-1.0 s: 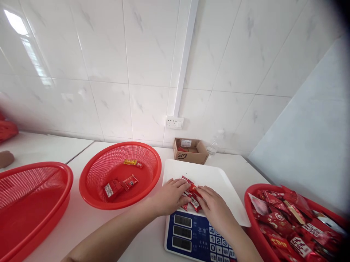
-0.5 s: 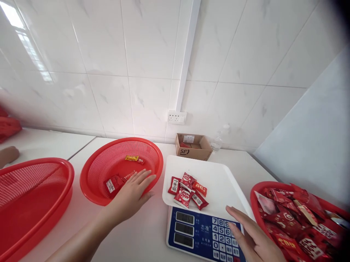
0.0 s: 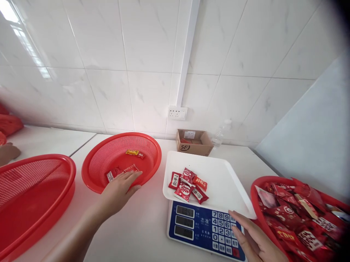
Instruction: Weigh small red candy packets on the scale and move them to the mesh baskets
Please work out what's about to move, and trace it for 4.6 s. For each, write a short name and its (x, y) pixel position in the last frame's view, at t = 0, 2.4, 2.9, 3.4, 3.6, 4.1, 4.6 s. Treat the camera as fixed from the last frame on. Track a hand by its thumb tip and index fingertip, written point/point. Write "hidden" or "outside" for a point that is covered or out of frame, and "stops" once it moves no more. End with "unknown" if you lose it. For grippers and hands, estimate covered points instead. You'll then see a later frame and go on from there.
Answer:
round red mesh basket: (121, 162) (95, 144) (107, 144) (123, 160) stops
small red candy with white label: (199, 194) (199, 194) (199, 194) (199, 194) (199, 194) (193, 195) (186, 196)
left hand: (138, 183)/(140, 173) (75, 159)/(92, 155) (112, 162)/(115, 154) (138, 184)/(139, 169) (147, 188)/(149, 173) (182, 202)/(184, 182) (170, 195)/(180, 194)

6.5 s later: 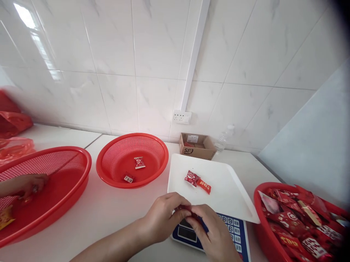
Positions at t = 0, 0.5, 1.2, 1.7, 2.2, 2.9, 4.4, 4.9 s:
small red candy with white label: (186, 210) (163, 192) (141, 175) stops
red candy with white lettering: (191, 178) (191, 178) (194, 176) (190, 183) (179, 185) (141, 214) hidden hidden
orange-red candy with yellow lettering: (205, 186) (204, 185) (209, 183) (203, 189) (190, 189) outside (170, 257) (147, 204)
left hand: (190, 210)/(192, 210) (155, 166)/(159, 166) (190, 173)/(194, 173) (198, 184)/(191, 179) (187, 182)/(182, 182) (144, 212)/(144, 207) outside/(179, 260) (152, 171)/(153, 161)
right hand: (190, 216)/(186, 212) (206, 188)/(203, 181) (209, 186)/(208, 181) (201, 191)/(199, 185) (192, 199)/(189, 188) outside/(168, 252) unknown

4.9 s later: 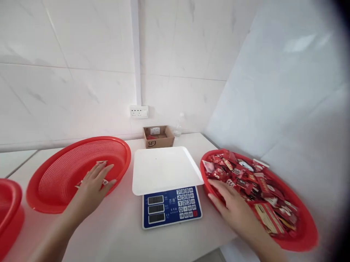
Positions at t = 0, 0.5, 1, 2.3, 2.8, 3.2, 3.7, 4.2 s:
orange-red candy with yellow lettering: (116, 213) (95, 188) stops
square red patterned packet: hidden hidden hidden (165, 168) (161, 170) (158, 172) (154, 178) (154, 178)
left hand: (111, 177)/(112, 166) (147, 174)/(148, 161) (139, 174)/(141, 164) (150, 192)/(153, 175) (150, 193)/(153, 175) (153, 195)/(155, 178) (156, 199)/(159, 180) (156, 197)/(158, 181)
right hand: (211, 195)/(207, 184) (230, 191)/(220, 179) (214, 177)/(205, 161) (167, 170)/(165, 159) (155, 177)/(151, 167) (161, 180)/(156, 172) (175, 178)/(170, 169) (213, 180)/(205, 169)

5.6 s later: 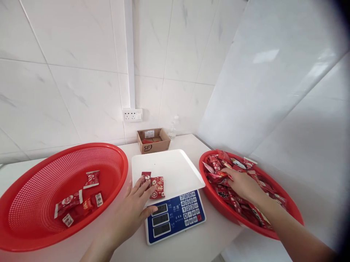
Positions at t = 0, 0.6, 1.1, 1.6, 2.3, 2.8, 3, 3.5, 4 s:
red and yellow snack packet: hidden hidden hidden hidden hidden hidden hidden (201, 175) (159, 173)
left hand: (155, 205)/(156, 186) (154, 205)/(157, 186) (154, 205)/(156, 186) (154, 205)/(156, 186) (154, 206)/(156, 186) (154, 205)/(156, 185) (155, 206)/(155, 186) (157, 212)/(159, 193) (154, 211)/(158, 192)
right hand: (230, 179)/(219, 172) (238, 166)/(232, 163) (228, 186)/(222, 171) (237, 177)/(229, 165) unknown

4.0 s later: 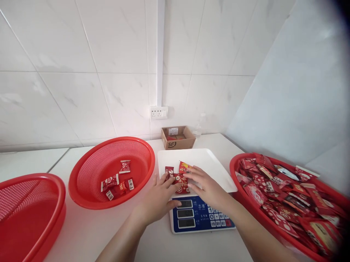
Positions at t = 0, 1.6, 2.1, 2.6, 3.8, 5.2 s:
red and yellow snack packet: (185, 168) (195, 170) stops
red and black candy packet: hidden hidden (296, 189) (273, 182) (200, 183) (200, 183)
right hand: (188, 182)/(182, 174) (282, 206)/(280, 196) (289, 190)/(286, 180) (265, 180)/(259, 175) (230, 192)/(226, 183) unknown

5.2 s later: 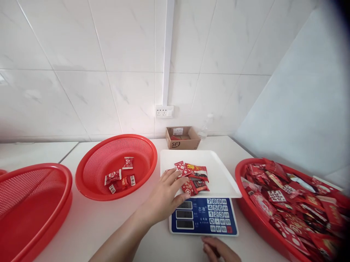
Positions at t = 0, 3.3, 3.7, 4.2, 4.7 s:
small dark red candy packet: (174, 177) (174, 177) (174, 182) (173, 188) hidden
left hand: (186, 194)/(189, 180) (168, 188)/(169, 178) (176, 185)/(180, 181) (173, 189)/(174, 186) (156, 167)/(157, 164)

